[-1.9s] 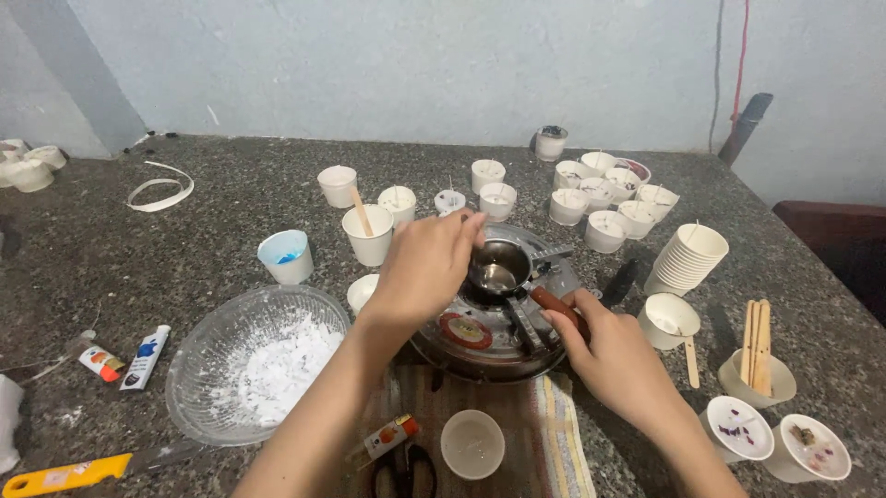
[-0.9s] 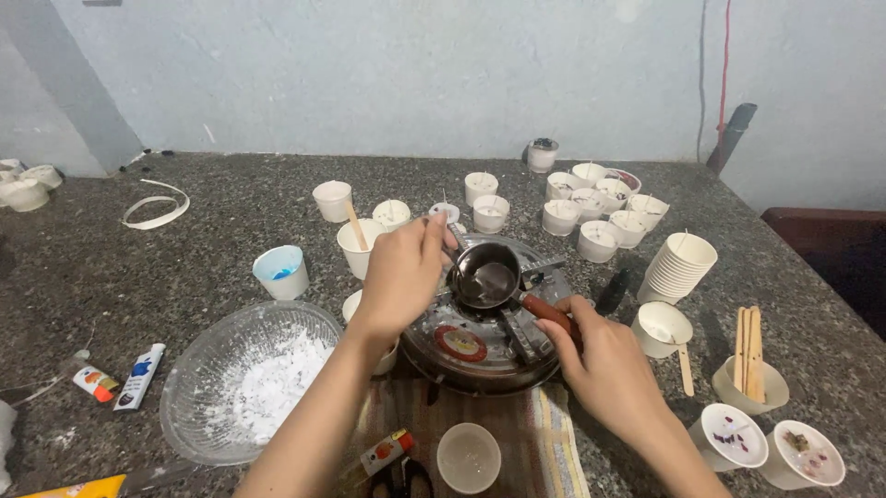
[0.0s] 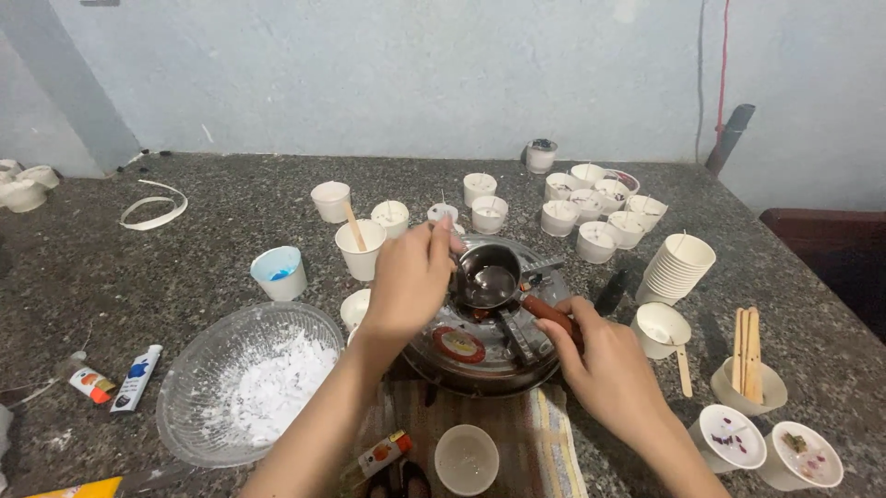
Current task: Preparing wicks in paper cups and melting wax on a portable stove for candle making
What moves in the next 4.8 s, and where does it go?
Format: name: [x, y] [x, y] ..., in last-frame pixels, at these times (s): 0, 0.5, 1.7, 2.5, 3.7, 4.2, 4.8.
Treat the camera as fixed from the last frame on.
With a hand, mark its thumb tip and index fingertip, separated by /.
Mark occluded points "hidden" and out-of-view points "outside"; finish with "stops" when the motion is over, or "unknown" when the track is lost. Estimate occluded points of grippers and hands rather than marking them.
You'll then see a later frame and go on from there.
small steel saucepan with wooden handle: [489, 278] [489, 278] [491, 276] [496, 273] [492, 278] [494, 270] [499, 254]
metal spoon: [461, 259] [469, 245] [464, 267] hidden [476, 273] [473, 260] [468, 246]
left hand: [446, 218]/[463, 253] [442, 206]/[467, 235] [443, 219]/[462, 259] [476, 236]/[485, 245] [465, 225]/[481, 264] [463, 225]/[472, 232] [415, 206]/[447, 225]
right hand: [544, 326]/[555, 323] [545, 325]/[559, 328] [547, 323]/[561, 325] [549, 321]/[560, 320] [546, 324]/[567, 334] [551, 319]/[555, 319] [560, 314]/[565, 311]

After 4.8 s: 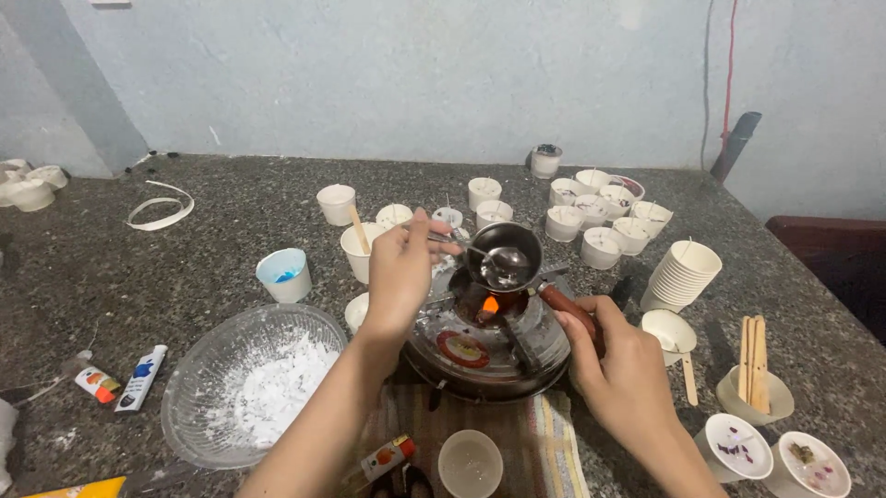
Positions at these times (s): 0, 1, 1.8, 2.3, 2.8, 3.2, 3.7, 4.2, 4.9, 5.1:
small steel saucepan with wooden handle: [504, 259] [497, 265] [499, 264] [500, 268] [505, 266] [502, 273] [501, 278] [507, 365] [517, 404] [512, 401]
metal spoon: [473, 250] [469, 240] [466, 261] [470, 231] [471, 262] [463, 234] [475, 261] [477, 363] hidden hidden
left hand: [420, 211]/[452, 230] [416, 197]/[447, 224] [426, 218]/[456, 242] [438, 202]/[463, 219] [438, 221]/[463, 250] [421, 195]/[453, 222] [450, 231]/[475, 245] [485, 294]/[482, 345] [549, 359]/[545, 392] [531, 353]/[510, 409]
right hand: [565, 320]/[569, 317] [558, 326]/[563, 321] [554, 329]/[568, 318] [554, 327]/[566, 319] [556, 331]/[570, 316] [568, 319]/[563, 332] [567, 334]/[564, 343] [588, 437]/[576, 436] [600, 472]/[582, 458] [601, 470]/[581, 459]

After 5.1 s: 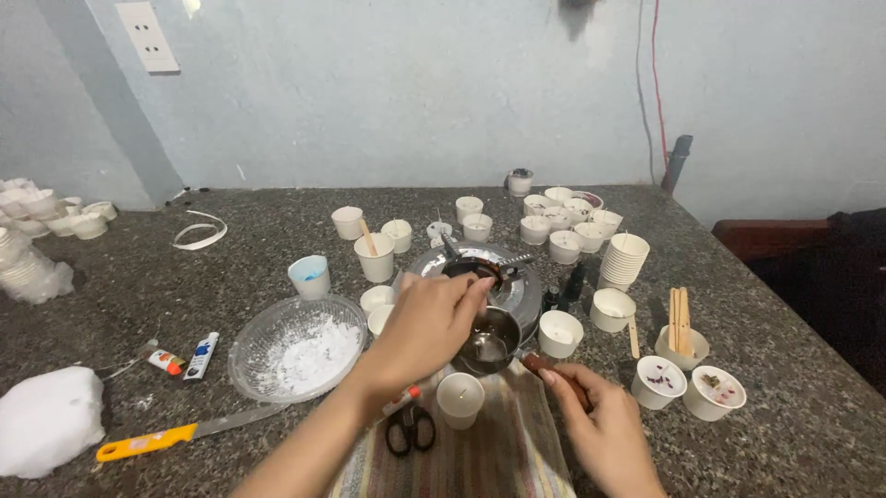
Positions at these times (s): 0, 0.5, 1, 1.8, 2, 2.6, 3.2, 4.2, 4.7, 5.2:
left hand: [489, 283]/[481, 325] [497, 291]/[498, 332] [499, 311]/[504, 332] [484, 305]/[491, 340] [461, 297]/[469, 332] [473, 311]/[484, 342] [471, 297]/[475, 333] [488, 309]/[495, 336] [462, 288]/[465, 325] [460, 297]/[473, 309]
right hand: [549, 378]/[539, 377] [547, 378]/[538, 385] [542, 385]/[534, 382] [544, 394]/[534, 398] [548, 397]/[538, 397] [550, 395]/[540, 395] [546, 397]/[532, 387] [538, 391]/[531, 389] [541, 388]/[529, 387] [546, 391]/[535, 389]

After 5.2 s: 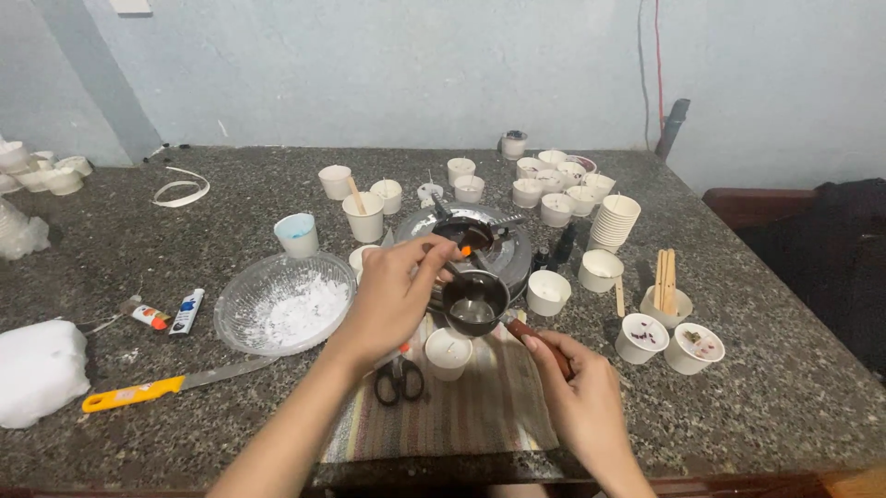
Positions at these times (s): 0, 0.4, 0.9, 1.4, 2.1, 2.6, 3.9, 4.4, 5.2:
small steel saucepan with wooden handle: [475, 303] [483, 304] [479, 306] [477, 307] [497, 307] [498, 306] [481, 308] [496, 302] [494, 306]
metal spoon: [454, 282] [455, 288] [440, 307] [428, 308] [409, 318] [410, 327] [436, 311] [417, 304] [407, 330]
left hand: [449, 245]/[461, 259] [441, 269]/[459, 269] [402, 282]/[420, 295] [381, 282]/[404, 297] [356, 296]/[381, 306] [373, 312]/[392, 322] [390, 284]/[412, 299] [365, 281]/[390, 293] [369, 317]/[388, 325]
right hand: [532, 342]/[522, 341] [538, 352]/[533, 343] [532, 357]/[533, 345] [524, 355]/[521, 347] [547, 350]/[543, 346] [550, 350]/[551, 346] [525, 356]/[529, 350] [543, 348]/[544, 340] [542, 350]/[540, 341]

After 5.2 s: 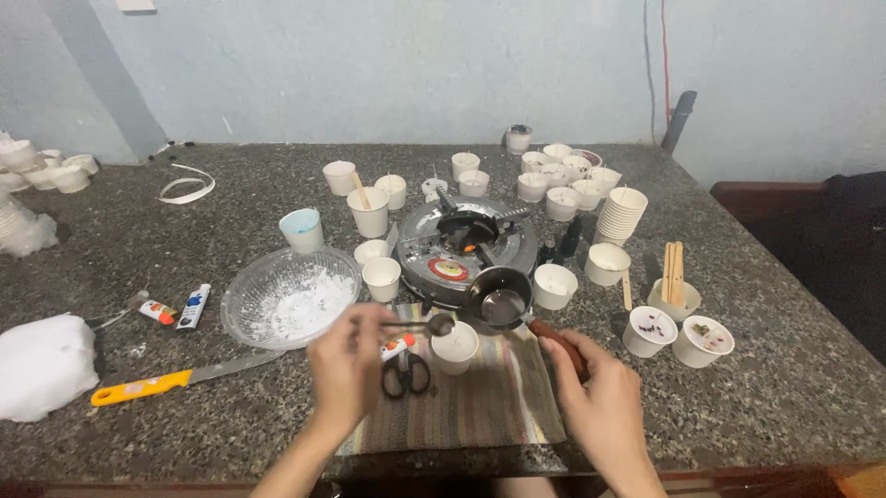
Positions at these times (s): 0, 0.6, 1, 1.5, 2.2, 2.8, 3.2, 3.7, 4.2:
small steel saucepan with wooden handle: [500, 299] [501, 308] [524, 305] [531, 302] [526, 329] [515, 339] stops
metal spoon: [413, 324] [470, 302] [485, 292] [491, 288] [492, 317] [484, 333] [506, 353] stops
left hand: [374, 312]/[394, 319] [429, 280]/[456, 285] [384, 288]/[384, 276] [374, 311]/[383, 305] [387, 277]/[391, 265] [382, 260]/[383, 248] [363, 275]/[366, 260] [384, 292]/[387, 278] [377, 293]/[384, 277]
right hand: [548, 343]/[546, 335] [561, 346]/[551, 347] [589, 344]/[579, 348] [593, 341]/[583, 349] [590, 365]/[583, 378] [569, 383]/[575, 383] [638, 222]/[632, 221] [631, 216]/[627, 209] [626, 210]/[629, 203]

